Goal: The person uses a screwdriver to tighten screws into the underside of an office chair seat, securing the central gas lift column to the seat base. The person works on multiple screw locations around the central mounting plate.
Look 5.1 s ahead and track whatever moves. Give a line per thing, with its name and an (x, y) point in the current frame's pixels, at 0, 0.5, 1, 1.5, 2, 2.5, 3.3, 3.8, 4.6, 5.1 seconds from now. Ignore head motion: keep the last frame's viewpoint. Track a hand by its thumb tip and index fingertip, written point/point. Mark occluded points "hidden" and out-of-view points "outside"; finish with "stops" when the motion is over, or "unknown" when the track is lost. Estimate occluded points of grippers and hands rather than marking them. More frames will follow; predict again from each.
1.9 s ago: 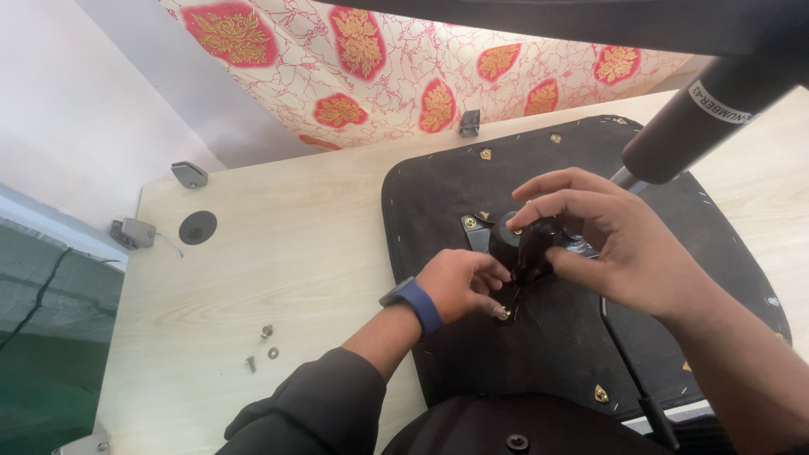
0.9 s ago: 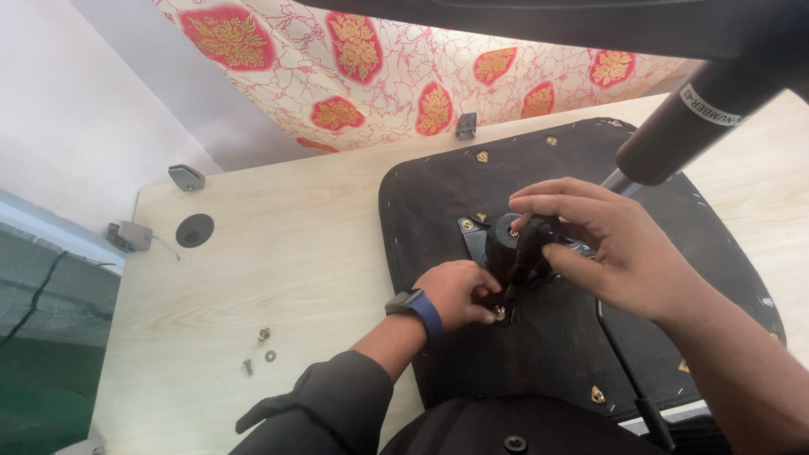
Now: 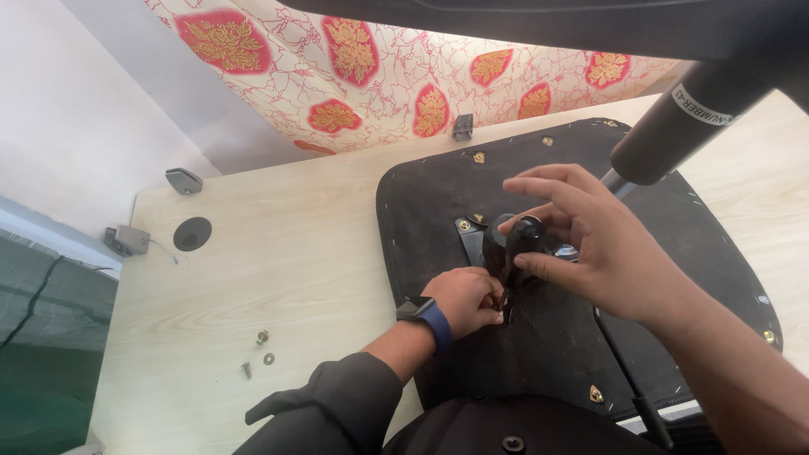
black-handled screwdriver: (518, 250) (516, 249) (521, 250) (522, 251) (521, 250) (518, 251) (525, 250) (537, 243) (554, 242) (556, 246)
left hand: (500, 318)/(499, 307) (508, 310)/(504, 301) (511, 302)/(515, 295) (512, 302)/(509, 294) (511, 303)/(507, 296) (500, 315)/(507, 300) (498, 319)/(503, 315) (505, 317)/(500, 310) (402, 299)/(400, 288) (296, 319)/(295, 313)
right hand: (516, 263)/(504, 189) (520, 260)/(513, 212) (524, 248)/(516, 205) (523, 252)/(512, 215) (521, 264)/(507, 217) (514, 267)/(504, 215) (517, 264)/(512, 216) (531, 256)/(531, 209) (548, 257)/(549, 206) (553, 262)/(548, 217)

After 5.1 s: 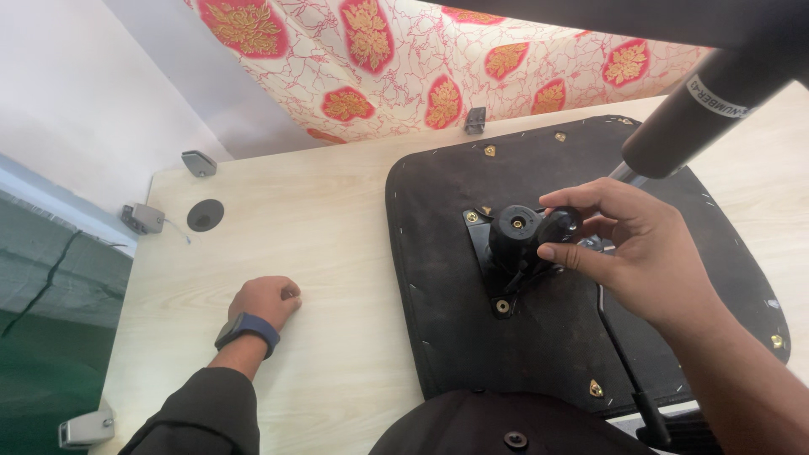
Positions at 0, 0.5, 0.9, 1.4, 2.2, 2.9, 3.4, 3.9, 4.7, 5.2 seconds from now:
black-handled screwdriver: (551, 235) (548, 237) (534, 234) (531, 241) (509, 230) (520, 230) (524, 235) (525, 238) (565, 215) (583, 220)
left hand: (296, 300)/(295, 295) (298, 301)/(293, 290) (299, 291)/(298, 283) (347, 273)/(352, 270) (445, 315)/(456, 279) (381, 302)/(376, 297) (330, 309)/(330, 309) (352, 309)/(330, 310) (430, 292)/(403, 298) (449, 330)/(419, 344)
right hand: (547, 251)/(545, 206) (542, 255)/(539, 210) (529, 252)/(519, 204) (528, 258)/(519, 214) (515, 246)/(508, 195) (526, 239)/(527, 192) (528, 245)/(529, 201) (529, 247)/(531, 201) (581, 211)/(600, 178) (609, 183)/(621, 171)

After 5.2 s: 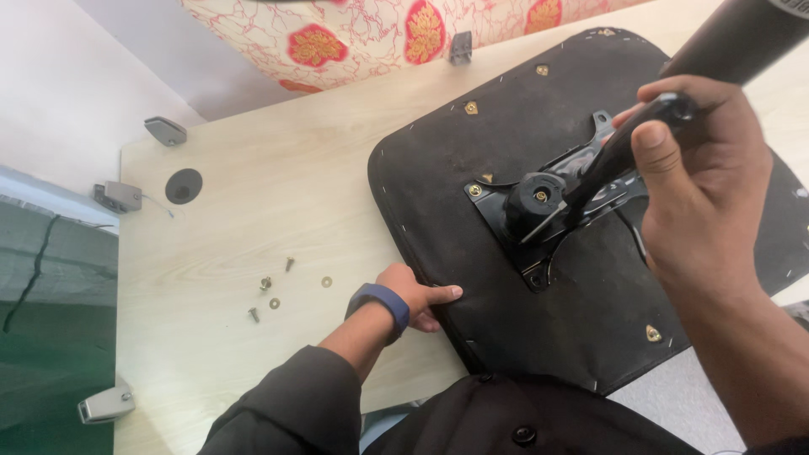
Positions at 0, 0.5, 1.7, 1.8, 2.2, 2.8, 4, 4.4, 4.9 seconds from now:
black-handled screwdriver: (604, 168) (547, 121) (504, 147) (503, 148) (503, 144) (502, 144) (518, 153) (511, 161) (498, 178)
black office chair seat with column and wheeled base: (588, 217) (593, 224) (589, 231) (589, 231) (589, 231) (589, 231) (600, 238) (592, 235) (586, 238)
left hand: (456, 290)/(426, 306) (455, 298)/(411, 287) (469, 219)/(474, 193) (469, 219)/(474, 192) (468, 220)/(473, 194) (471, 223)/(476, 196) (420, 202)/(389, 146) (420, 211)/(389, 166) (418, 239)/(372, 197)
right hand: (638, 122)/(650, 104) (551, 116)/(573, 70) (493, 141)/(510, 98) (493, 141)/(510, 98) (483, 132)/(514, 93) (470, 136)/(501, 105) (504, 135)/(530, 97) (536, 144)/(553, 146) (506, 145)/(511, 105)

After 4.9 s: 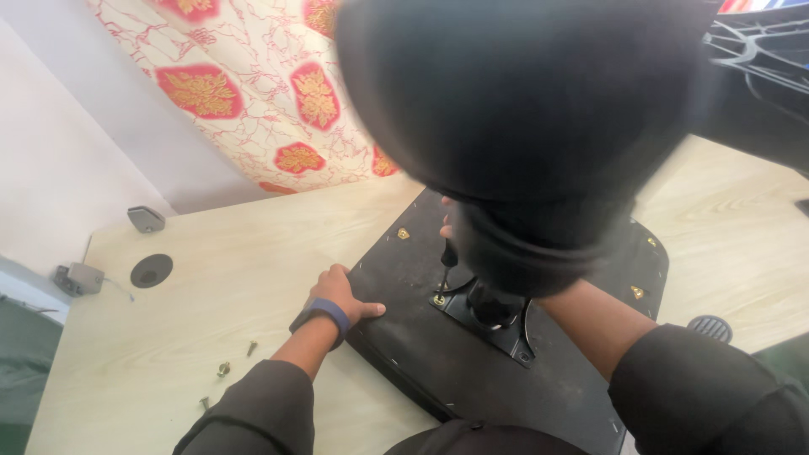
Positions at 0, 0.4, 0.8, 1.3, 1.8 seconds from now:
black-handled screwdriver: (449, 254) (447, 268) (477, 283) (484, 273) (487, 276)
left hand: (383, 311)/(343, 274) (401, 357)/(347, 317) (411, 344)/(399, 279) (427, 332)/(449, 301) (433, 345)/(460, 317)
right hand: (454, 229)/(456, 201) (434, 258)/(426, 222) (474, 274)/(468, 257) (481, 273)/(481, 254) (484, 278)/(483, 259)

